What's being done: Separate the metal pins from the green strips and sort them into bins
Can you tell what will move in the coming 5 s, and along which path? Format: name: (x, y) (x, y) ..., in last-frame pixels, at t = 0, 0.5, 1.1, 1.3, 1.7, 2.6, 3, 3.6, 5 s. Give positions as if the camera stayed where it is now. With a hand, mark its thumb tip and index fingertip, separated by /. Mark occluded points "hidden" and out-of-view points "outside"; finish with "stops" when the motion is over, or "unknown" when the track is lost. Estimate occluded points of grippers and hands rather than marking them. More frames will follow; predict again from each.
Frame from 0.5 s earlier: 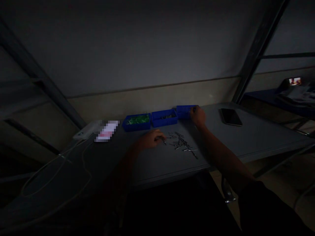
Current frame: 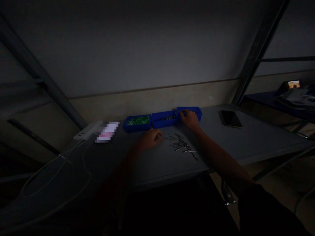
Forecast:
metal pin: hidden (160, 131) (161, 127) (161, 127) (178, 112) hidden hidden hidden hidden
metal pin: hidden hidden hidden hidden hidden (162, 128) (175, 113) hidden hidden
left hand: (161, 139)/(162, 137) (159, 135)/(159, 137) (160, 130)/(160, 130) (160, 129)/(160, 131) (167, 138)/(167, 136) (160, 129)/(162, 131) (164, 132)/(165, 129) (168, 134)/(168, 135) (160, 124)/(161, 131)
right hand: (180, 113)/(182, 113) (163, 131)/(161, 130) (162, 127)/(163, 129) (162, 127)/(163, 130) (177, 111)/(179, 115) (163, 129)/(163, 128) (173, 117)/(174, 115) (180, 115)/(183, 115) (165, 126)/(165, 127)

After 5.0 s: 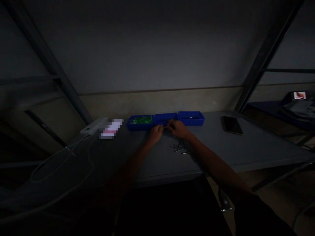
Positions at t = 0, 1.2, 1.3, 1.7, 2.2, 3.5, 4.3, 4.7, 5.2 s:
metal pin: (165, 127) (191, 118) (190, 118) hidden hidden hidden hidden hidden hidden
metal pin: hidden hidden hidden (166, 127) (167, 126) (184, 116) hidden hidden hidden
left hand: (162, 125)/(162, 132) (170, 138)/(170, 140) (170, 137)/(169, 139) (165, 128)/(165, 131) (166, 127)/(166, 130) (176, 144)/(176, 143) (169, 139)/(172, 142) (168, 142)/(169, 143) (162, 129)/(163, 130)
right hand: (167, 127)/(167, 128) (190, 116)/(191, 116) (187, 115)/(189, 116) (168, 126)/(167, 126) (169, 125)/(169, 127) (181, 116)/(182, 116) (167, 126)/(167, 126) (167, 126)/(167, 127) (166, 129)/(167, 131)

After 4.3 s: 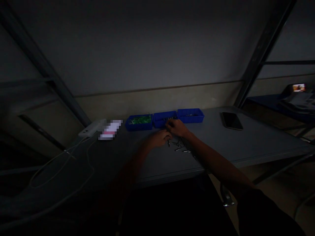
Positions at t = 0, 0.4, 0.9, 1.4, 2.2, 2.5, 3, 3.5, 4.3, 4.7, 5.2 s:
metal pin: hidden hidden (163, 127) (164, 127) (164, 128) (165, 125) (179, 114) hidden hidden hidden hidden
left hand: (169, 138)/(172, 141) (168, 141)/(169, 142) (161, 128)/(162, 129) (163, 130)/(163, 131) (163, 129)/(163, 131) (164, 128)/(164, 129) (172, 136)/(172, 135) (176, 144)/(176, 143) (169, 144)/(170, 145) (170, 142)/(170, 145) (159, 127)/(158, 130)
right hand: (166, 125)/(166, 125) (167, 125)/(166, 125) (166, 128)/(166, 130) (166, 129)/(165, 130) (166, 128)/(165, 129) (166, 123)/(168, 128) (178, 113)/(179, 118) (188, 112)/(190, 112) (168, 123)/(168, 124) (168, 125)/(168, 125) (165, 128)/(165, 128)

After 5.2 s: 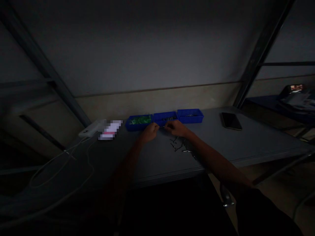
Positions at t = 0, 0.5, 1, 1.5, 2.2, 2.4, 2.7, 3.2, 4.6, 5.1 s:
metal pin: (161, 127) (162, 124) (164, 124) (194, 110) hidden hidden hidden hidden hidden hidden
left hand: (159, 127)/(158, 130) (160, 124)/(159, 128) (161, 125)/(162, 129) (170, 143)/(173, 141) (161, 124)/(163, 127) (160, 122)/(161, 128) (159, 120)/(160, 128) (159, 119)/(159, 128) (175, 139)/(175, 141) (161, 127)/(163, 129)
right hand: (165, 128)/(165, 128) (166, 123)/(167, 126) (166, 123)/(166, 125) (191, 107)/(194, 109) (164, 125)/(165, 127) (166, 122)/(167, 125) (166, 123)/(166, 125) (165, 121)/(167, 126) (195, 109)/(197, 113) (167, 123)/(168, 126)

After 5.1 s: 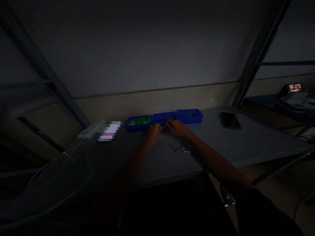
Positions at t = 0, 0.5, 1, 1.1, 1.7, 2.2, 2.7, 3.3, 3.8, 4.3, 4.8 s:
pile of metal pins: (182, 147) (182, 147) (182, 147) (182, 147) (182, 147) (182, 147) (182, 147) (182, 147) (182, 147) (182, 147) (188, 150)
metal pin: (164, 127) (165, 126) (164, 123) (163, 123) (167, 124) (190, 111) hidden hidden hidden hidden hidden
metal pin: hidden hidden hidden hidden hidden hidden hidden (166, 127) (165, 125) (183, 115) hidden
left hand: (160, 128)/(163, 130) (162, 127)/(163, 129) (161, 125)/(162, 126) (161, 124)/(162, 127) (165, 126)/(165, 130) (173, 135)/(174, 133) (174, 136)/(174, 137) (163, 128)/(163, 129) (162, 125)/(164, 128) (174, 135)/(173, 130) (202, 155)/(196, 140)
right hand: (166, 124)/(167, 126) (166, 124)/(167, 127) (166, 122)/(167, 125) (166, 123)/(166, 124) (168, 122)/(171, 126) (189, 110)/(189, 113) (174, 118)/(175, 118) (169, 126)/(169, 127) (168, 124)/(168, 126) (182, 113)/(182, 116) (185, 110)/(186, 113)

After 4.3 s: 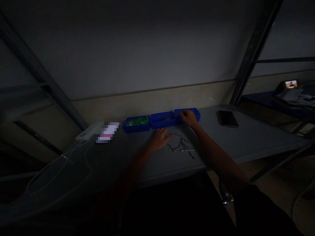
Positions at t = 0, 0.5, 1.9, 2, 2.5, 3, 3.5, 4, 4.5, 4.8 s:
pile of metal pins: (182, 146) (185, 149) (164, 137) (163, 138) (161, 139) stops
metal pin: hidden hidden hidden hidden (163, 128) (162, 127) (162, 126) (162, 125) (188, 111) hidden
left hand: (172, 134)/(171, 130) (200, 154)/(193, 139) (164, 133)/(167, 127) (164, 132)/(166, 128) (159, 128)/(160, 128) (158, 127)/(160, 127) (158, 126)/(159, 128) (159, 125)/(159, 127) (163, 136)/(160, 137) (162, 137)/(160, 140)
right hand: (179, 113)/(180, 116) (182, 110)/(184, 112) (171, 134)/(168, 135) (173, 134)/(169, 135) (166, 128)/(164, 128) (168, 127)/(165, 128) (166, 126)/(165, 126) (165, 125)/(166, 128) (185, 109)/(187, 112) (171, 116)/(173, 118)

